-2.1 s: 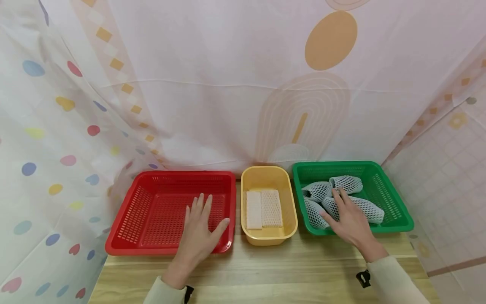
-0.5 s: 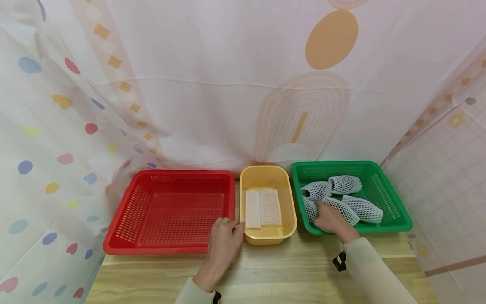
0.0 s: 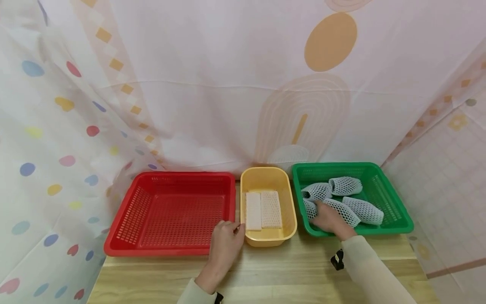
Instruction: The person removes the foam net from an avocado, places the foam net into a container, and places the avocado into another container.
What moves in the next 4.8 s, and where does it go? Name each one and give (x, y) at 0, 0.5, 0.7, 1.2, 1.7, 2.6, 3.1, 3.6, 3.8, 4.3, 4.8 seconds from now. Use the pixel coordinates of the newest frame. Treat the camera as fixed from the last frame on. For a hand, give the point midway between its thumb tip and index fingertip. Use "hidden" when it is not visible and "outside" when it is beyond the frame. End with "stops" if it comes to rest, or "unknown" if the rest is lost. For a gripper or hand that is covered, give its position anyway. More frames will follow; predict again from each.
dark green avocado: (311, 212) (313, 209) (313, 208) (319, 206) (323, 201) (325, 204) (321, 212) (312, 224) (309, 228) (302, 241) (293, 258)
white foam net: (310, 210) (312, 207) (313, 206) (317, 205) (321, 199) (324, 202) (319, 210) (310, 221) (306, 225) (300, 238) (290, 256)
left hand: (232, 224) (232, 224) (232, 224) (233, 224) (232, 224) (232, 224) (232, 225) (232, 225) (231, 226) (234, 225) (240, 248)
right hand: (299, 209) (302, 207) (303, 206) (306, 204) (312, 198) (313, 202) (309, 210) (299, 222) (297, 225) (290, 238) (281, 256)

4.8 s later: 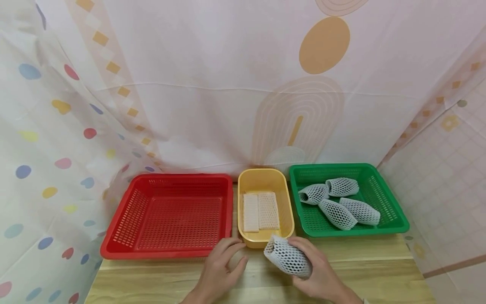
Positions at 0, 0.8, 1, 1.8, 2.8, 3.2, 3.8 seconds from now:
dark green avocado: (290, 258) (277, 272) (275, 273) (276, 275) (274, 272) (271, 271) (266, 270)
white foam net: (288, 257) (275, 271) (272, 272) (274, 275) (277, 272) stops
left hand: (237, 249) (240, 273) (241, 272) (244, 271) (249, 269) stops
right hand: (279, 257) (264, 271) (263, 271) (262, 268) (268, 268) stops

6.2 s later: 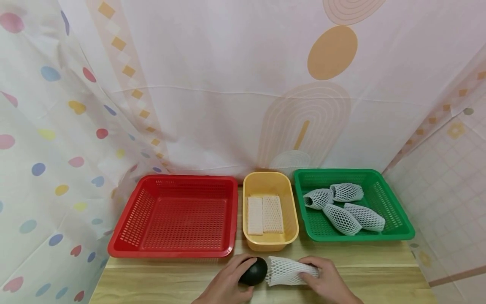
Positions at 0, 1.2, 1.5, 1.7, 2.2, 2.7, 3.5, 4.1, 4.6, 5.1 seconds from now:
dark green avocado: (254, 271) (214, 249) (208, 241) (203, 235) (193, 226) (183, 214) (184, 210) stops
white foam net: (290, 272) (292, 240) (289, 232) (289, 225) (282, 211) (275, 201) (257, 209) stops
left hand: (244, 272) (204, 250) (199, 240) (195, 235) (185, 224) (175, 212) stops
right hand: (284, 267) (290, 238) (287, 229) (284, 223) (278, 210) (272, 201) (260, 205) (284, 201) (307, 203) (319, 207)

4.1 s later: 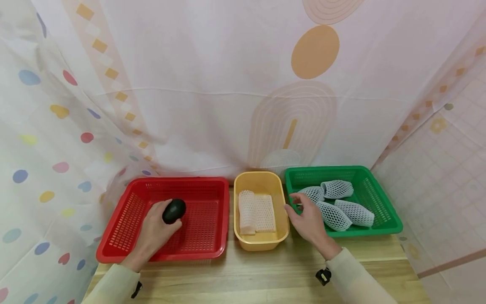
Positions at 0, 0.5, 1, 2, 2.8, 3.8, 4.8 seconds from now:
dark green avocado: (174, 211) (176, 212) (177, 213) (177, 219) (176, 220) (175, 240) (175, 240)
dark green avocado: (335, 217) (335, 217) (335, 217) (328, 213) (327, 212) (338, 200) (324, 200)
white foam net: (334, 216) (334, 216) (334, 216) (326, 211) (326, 210) (336, 198) (322, 198)
left hand: (167, 209) (167, 209) (169, 211) (169, 219) (166, 220) (166, 214) (178, 213)
right hand: (275, 200) (298, 201) (310, 205) (319, 214) (319, 213) (328, 202) (315, 199)

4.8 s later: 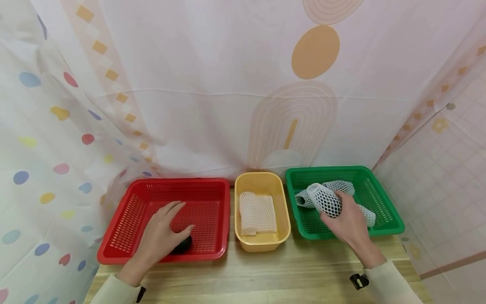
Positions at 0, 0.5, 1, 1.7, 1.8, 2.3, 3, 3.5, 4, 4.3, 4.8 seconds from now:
dark green avocado: (327, 202) (318, 217) (304, 235) (287, 259) (286, 261) (278, 267) (271, 270) (270, 270) (267, 272) (264, 272) (259, 272)
white foam net: (324, 200) (315, 214) (300, 233) (284, 258) (283, 260) (275, 266) (268, 269) stops
left hand: (179, 214) (188, 222) (203, 235) (221, 251) (222, 253) (232, 266) (239, 271) (242, 269) stops
right hand: (316, 200) (306, 214) (293, 233) (277, 256) (274, 259) (267, 264) (258, 267) (259, 268) (260, 268) stops

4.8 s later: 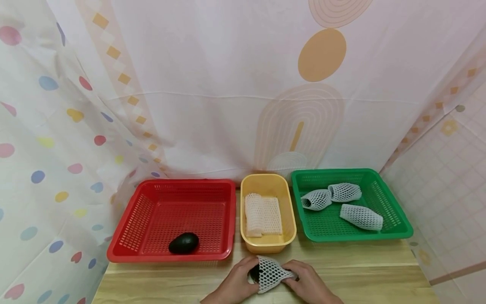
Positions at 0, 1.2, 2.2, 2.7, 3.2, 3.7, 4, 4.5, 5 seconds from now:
dark green avocado: (264, 274) (256, 274) (248, 272) (239, 263) (223, 244) (214, 232) (208, 223) (197, 213) (181, 209)
white foam net: (274, 274) (278, 270) (286, 264) (290, 258) (289, 242) (285, 226) (285, 218) (280, 206) (279, 199)
left hand: (250, 271) (249, 274) (241, 273) (231, 261) (216, 243) (207, 231) (201, 223) (190, 212) (174, 207)
right hand: (267, 273) (277, 266) (289, 263) (292, 260) (289, 246) (281, 229) (280, 222) (276, 209) (274, 201)

